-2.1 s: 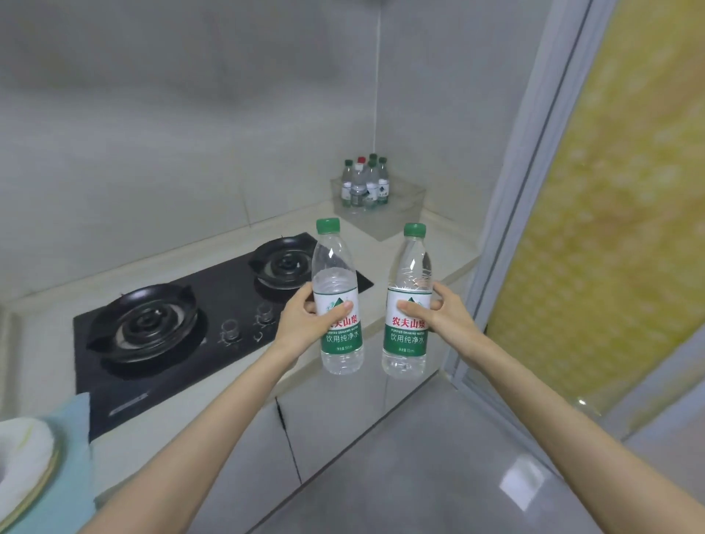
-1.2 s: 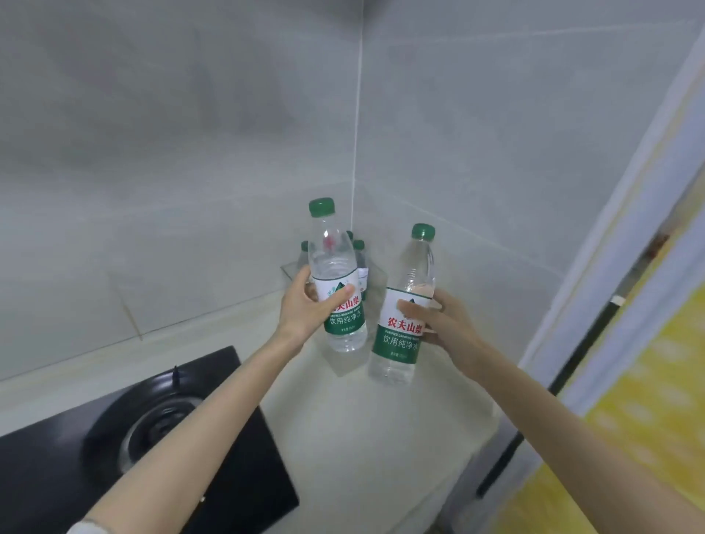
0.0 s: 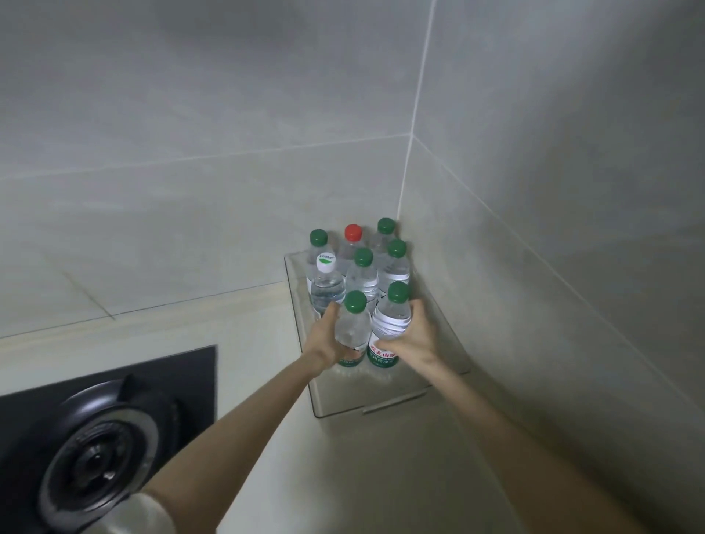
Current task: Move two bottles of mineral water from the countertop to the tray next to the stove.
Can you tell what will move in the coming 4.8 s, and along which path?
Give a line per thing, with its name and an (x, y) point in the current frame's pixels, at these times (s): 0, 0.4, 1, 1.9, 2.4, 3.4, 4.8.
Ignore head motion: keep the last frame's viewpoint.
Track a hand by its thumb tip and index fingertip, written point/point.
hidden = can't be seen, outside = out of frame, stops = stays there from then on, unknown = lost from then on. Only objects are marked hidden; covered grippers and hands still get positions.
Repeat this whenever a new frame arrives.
small green-capped water bottle: (352, 329) (350, 330) (348, 330) (345, 336) (367, 321) (371, 350) hidden
small green-capped water bottle: (389, 326) (388, 332) (399, 322) (405, 321) (405, 321) (405, 321) hidden
left hand: (360, 356)/(343, 312) (347, 341)/(336, 306) (326, 351)/(296, 313) (322, 352)/(297, 314) (323, 353)/(300, 313) (259, 355)/(251, 320) unknown
right hand: (376, 344)/(398, 314) (372, 343)/(387, 302) (394, 315)/(409, 285) (337, 314)/(331, 282) (364, 292)/(365, 288) (338, 306)/(328, 275) unknown

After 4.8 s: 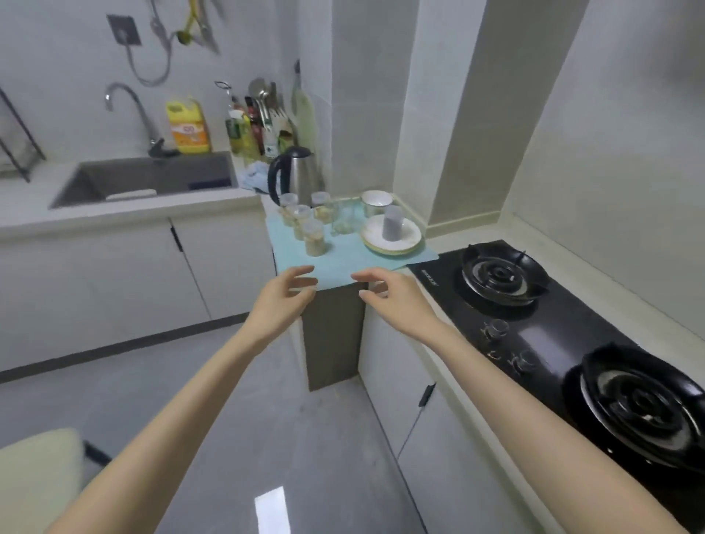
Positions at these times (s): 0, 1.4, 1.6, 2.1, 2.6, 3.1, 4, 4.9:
left hand: (311, 285)/(315, 264) outside outside outside outside outside outside outside
right hand: (362, 293)/(351, 276) outside outside outside outside outside outside outside

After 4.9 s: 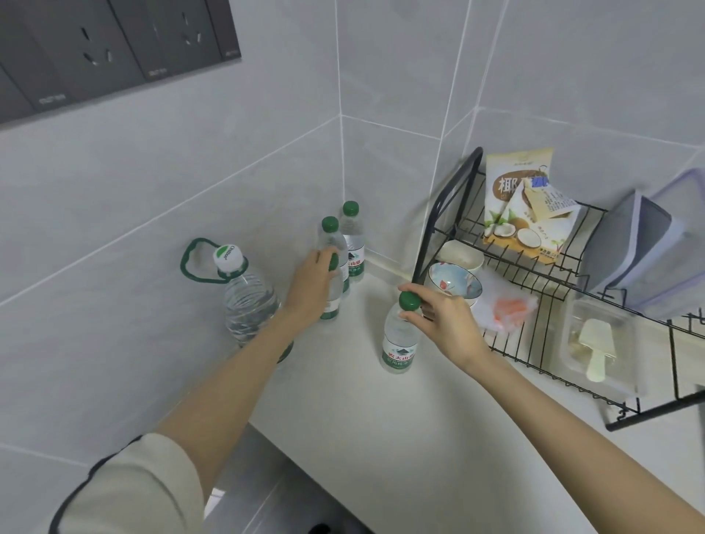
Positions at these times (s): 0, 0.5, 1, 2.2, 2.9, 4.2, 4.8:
small green-capped water bottle: (401, 333) (401, 331) (402, 331) (464, 370) outside hidden hidden
small green-capped water bottle: (331, 288) (362, 327) (362, 329) (408, 355) (571, 481) hidden hidden
left hand: (330, 270)/(336, 256) (369, 309)/(363, 288) (377, 350)/(360, 306) (429, 396)/(413, 340) outside/(595, 490) unknown
right hand: (400, 314)/(400, 289) (400, 323)/(401, 285) (388, 350)/(407, 315) (454, 395)/(478, 350) outside unknown

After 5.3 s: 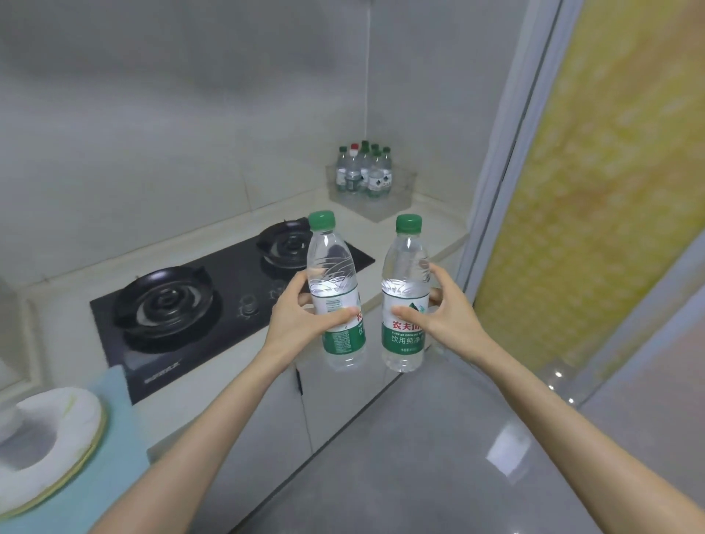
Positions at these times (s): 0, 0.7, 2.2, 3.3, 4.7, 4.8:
small green-capped water bottle: (405, 294) (423, 196) (367, 182) stops
small green-capped water bottle: (335, 292) (375, 198) (345, 208) (353, 200) (355, 160) (361, 146)
left hand: (356, 312)/(330, 274) (393, 198)/(374, 182) (365, 198)/(345, 189) (358, 179)/(354, 170) (364, 135)/(356, 134) (370, 121)/(363, 120)
right hand: (394, 309)/(411, 267) (419, 195)/(430, 173) (372, 178)/(371, 164) (368, 162)/(362, 157) (407, 180)/(405, 182) (406, 179)/(405, 181)

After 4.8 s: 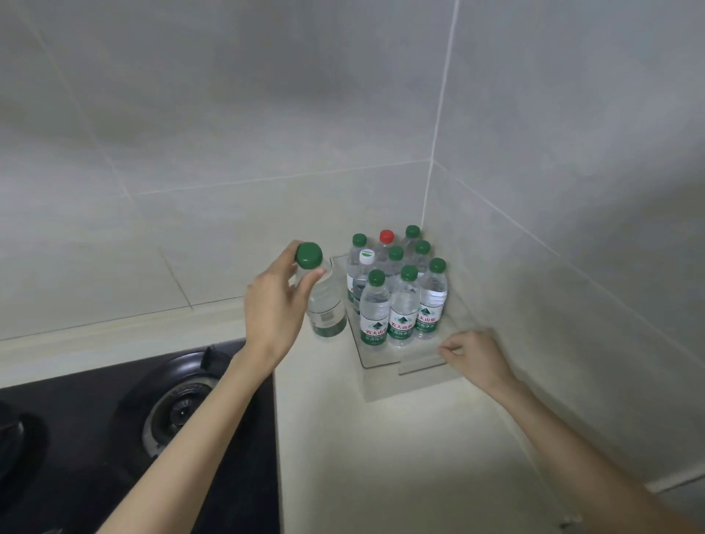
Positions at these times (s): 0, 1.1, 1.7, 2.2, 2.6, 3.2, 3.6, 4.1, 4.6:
small green-capped water bottle: (321, 292) (444, 319) (442, 316) (442, 316) (442, 316) (442, 316) hidden hidden hidden
left hand: (324, 264)/(313, 254) (458, 302)/(454, 288) (395, 282)/(397, 257) (385, 296)/(382, 274) (382, 295)/(376, 268) (222, 387)/(223, 361) outside unknown
right hand: (444, 352)/(442, 353) (445, 351)/(447, 348) (426, 353)/(420, 350) (419, 354)/(425, 358) (415, 358)/(410, 353) (308, 362)/(295, 358) outside unknown

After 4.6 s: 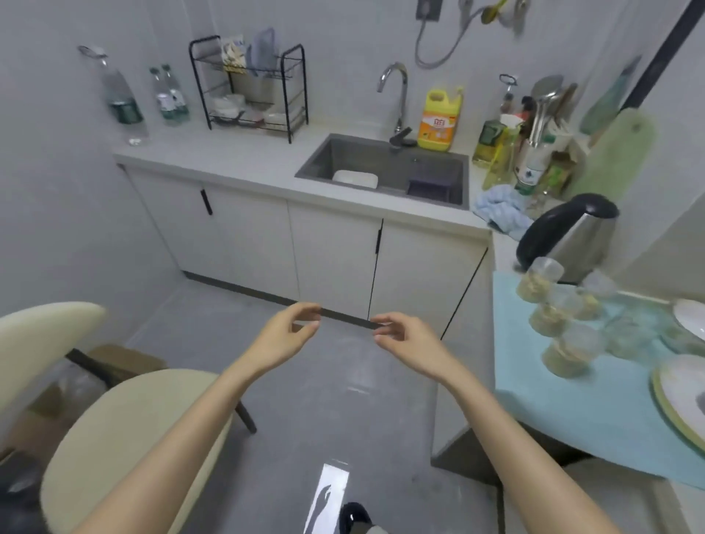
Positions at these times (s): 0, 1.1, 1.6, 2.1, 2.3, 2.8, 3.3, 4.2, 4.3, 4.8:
small green-capped water bottle: (164, 97) (164, 97) (164, 97) (167, 92) (170, 98) (175, 99) (208, 109) stops
small green-capped water bottle: (176, 94) (176, 94) (176, 94) (176, 94) (176, 94) (176, 94) (176, 94) (176, 94) (180, 93) (186, 109)
left hand: (316, 323)/(322, 309) (174, 114)/(176, 109) (163, 83)/(158, 81) (169, 76)/(158, 75) (169, 80)/(164, 79) (171, 78)/(168, 77) (208, 89)/(203, 85) (180, 78)/(177, 77) (178, 73)/(172, 70) (182, 76)/(178, 81)
right hand: (376, 340)/(369, 325) (209, 113)/(203, 110) (194, 82)/(189, 78) (191, 86)/(185, 82) (190, 86)/(186, 79) (194, 85)/(191, 77) (217, 100)/(215, 93) (198, 88)/(201, 90) stops

